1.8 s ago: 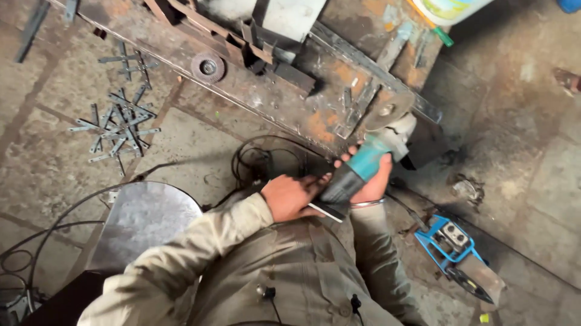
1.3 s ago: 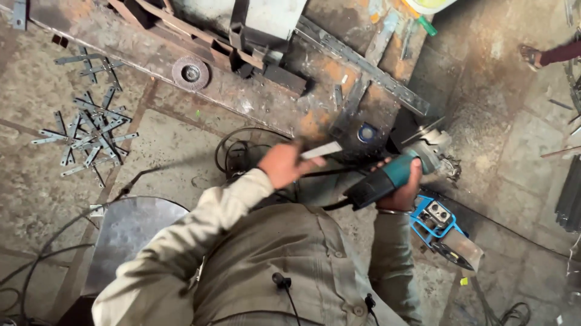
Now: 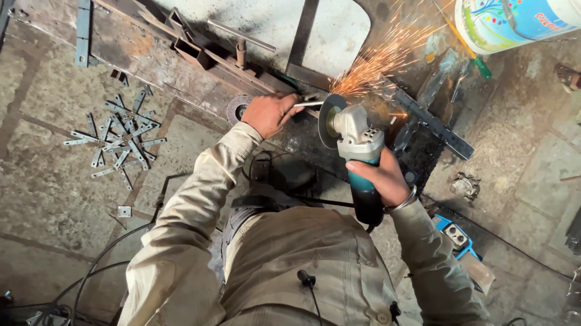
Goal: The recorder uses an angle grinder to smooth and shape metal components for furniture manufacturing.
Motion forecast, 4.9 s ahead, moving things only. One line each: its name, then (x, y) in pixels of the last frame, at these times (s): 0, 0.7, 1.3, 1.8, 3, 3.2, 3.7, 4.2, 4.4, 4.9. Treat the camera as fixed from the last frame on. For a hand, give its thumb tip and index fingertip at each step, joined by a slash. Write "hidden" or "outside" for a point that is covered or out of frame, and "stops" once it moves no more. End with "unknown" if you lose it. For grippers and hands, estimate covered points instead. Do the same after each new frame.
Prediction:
teal angle grinder: (360, 156) (361, 157) (356, 155) (358, 153) (365, 150) (368, 157) (343, 134) (345, 152) (352, 148) (337, 128)
flat metal strip with holes: (305, 105) (303, 103) (294, 102) (290, 105) (294, 102) (287, 95) (283, 92) (283, 86) stops
left hand: (301, 108)/(296, 101) (299, 108)/(294, 98) (297, 106)/(294, 96) (293, 108)/(291, 96) (293, 108)/(285, 96) (289, 108)/(276, 92) (282, 104)/(276, 85) (283, 100)/(269, 91) (277, 97)/(267, 107) (279, 97)/(267, 108)
right hand: (352, 166)/(350, 141) (355, 159)/(351, 144) (348, 163)/(346, 142) (351, 156)/(347, 135) (359, 146)/(357, 132) (359, 159)/(357, 144) (329, 146)/(346, 124) (332, 165)/(344, 141) (337, 159)/(347, 138) (324, 143)/(341, 122)

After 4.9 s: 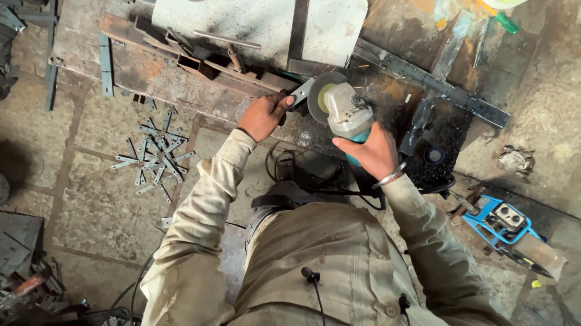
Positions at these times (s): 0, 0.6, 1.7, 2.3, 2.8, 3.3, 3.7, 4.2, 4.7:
teal angle grinder: (350, 127) (404, 134) (407, 147) (380, 123) (373, 115) (388, 143) (366, 151) (350, 129) (357, 143)
flat metal strip with holes: (300, 93) (378, 169) (274, 123) (307, 133) stops
flat metal strip with holes: (105, 65) (105, 65) (105, 65) (105, 65) (134, 52) (249, 99) (298, 103) (298, 107) (300, 102)
left hand: (291, 99)/(283, 110) (357, 204)/(352, 167) (279, 131)/(282, 132) (145, 66)/(130, 67) (138, 57)/(147, 61) (238, 115)/(244, 121) (286, 118)/(282, 114) (291, 118)/(285, 115) (291, 118)/(283, 119)
right hand: (336, 142)/(356, 122) (420, 126)/(392, 127) (429, 136)/(398, 135) (395, 113)/(375, 121) (384, 110)/(368, 118) (391, 136)/(382, 133) (350, 156)/(360, 139) (334, 140)/(356, 123) (340, 151)/(356, 132)

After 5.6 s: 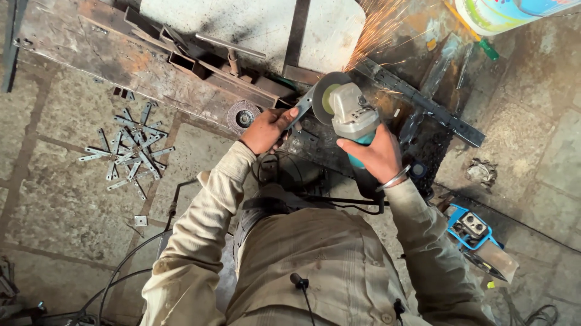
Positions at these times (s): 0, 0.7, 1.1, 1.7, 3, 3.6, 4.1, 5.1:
teal angle grinder: (356, 130) (369, 152) (368, 151) (371, 145) (406, 143) (398, 132) (216, 84) (53, 8)
flat metal strip with holes: (301, 107) (289, 97) (290, 104) (286, 105) (350, 144) (349, 132) (223, 104) (72, 27)
left hand: (295, 109)/(297, 128) (283, 108)/(273, 120) (284, 112)/(277, 117) (282, 114)/(276, 114) (350, 184)/(342, 143) (355, 172)/(350, 135) (297, 136)/(252, 96) (126, 29)/(96, 50)
right hand: (341, 142)/(358, 121) (357, 148)/(353, 130) (350, 149)/(344, 127) (352, 140)/(345, 129) (426, 121)/(396, 119) (441, 113)/(401, 98) (259, 44)/(229, 64) (346, 160)/(336, 163)

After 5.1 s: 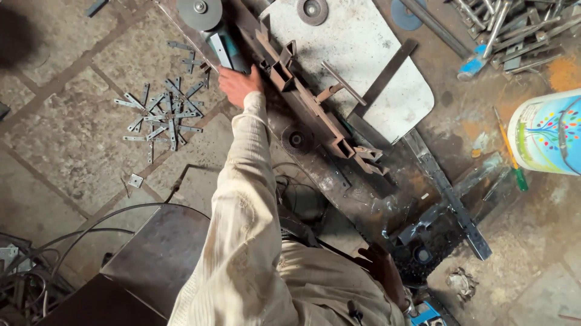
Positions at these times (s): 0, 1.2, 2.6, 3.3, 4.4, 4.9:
teal angle grinder: (221, 38) (197, 90) hidden hidden hidden hidden
flat metal strip with holes: (221, 53) (275, 192) (497, 274) (482, 239) (478, 224) (479, 221)
left hand: (254, 64)/(220, 69) (275, 208)/(280, 205) (490, 282)/(482, 282) (485, 264)/(472, 252) (470, 234)/(463, 224) (473, 232)/(465, 221)
right hand: (387, 249)/(370, 242) (385, 289)/(372, 275) (496, 295)/(485, 283) (488, 229)/(486, 228) (517, 277)/(499, 264) (517, 280)/(498, 267)

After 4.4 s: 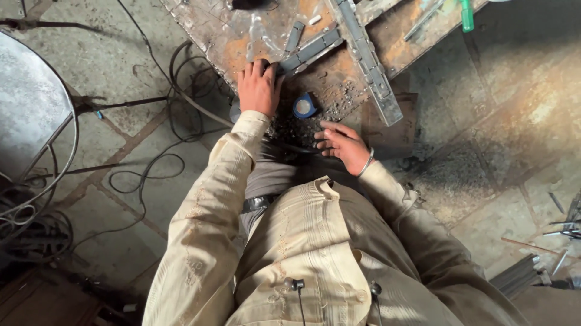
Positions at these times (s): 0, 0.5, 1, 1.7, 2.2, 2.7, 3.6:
flat metal strip with holes: (290, 64) (290, 60) (291, 59) (297, 55) (301, 54) (316, 39) (323, 40)
left hand: (282, 78)/(274, 62) (283, 73)/(275, 59) (285, 72)/(277, 59) (288, 69)/(280, 56) (293, 67)/(283, 52) (310, 52)/(302, 36) (306, 56)/(308, 41)
right hand: (329, 133)/(322, 125) (334, 140)/(327, 133) (332, 140)/(325, 134) (333, 140)/(327, 135) (341, 121)/(335, 114) (329, 96)/(326, 90) (325, 53)/(353, 23)

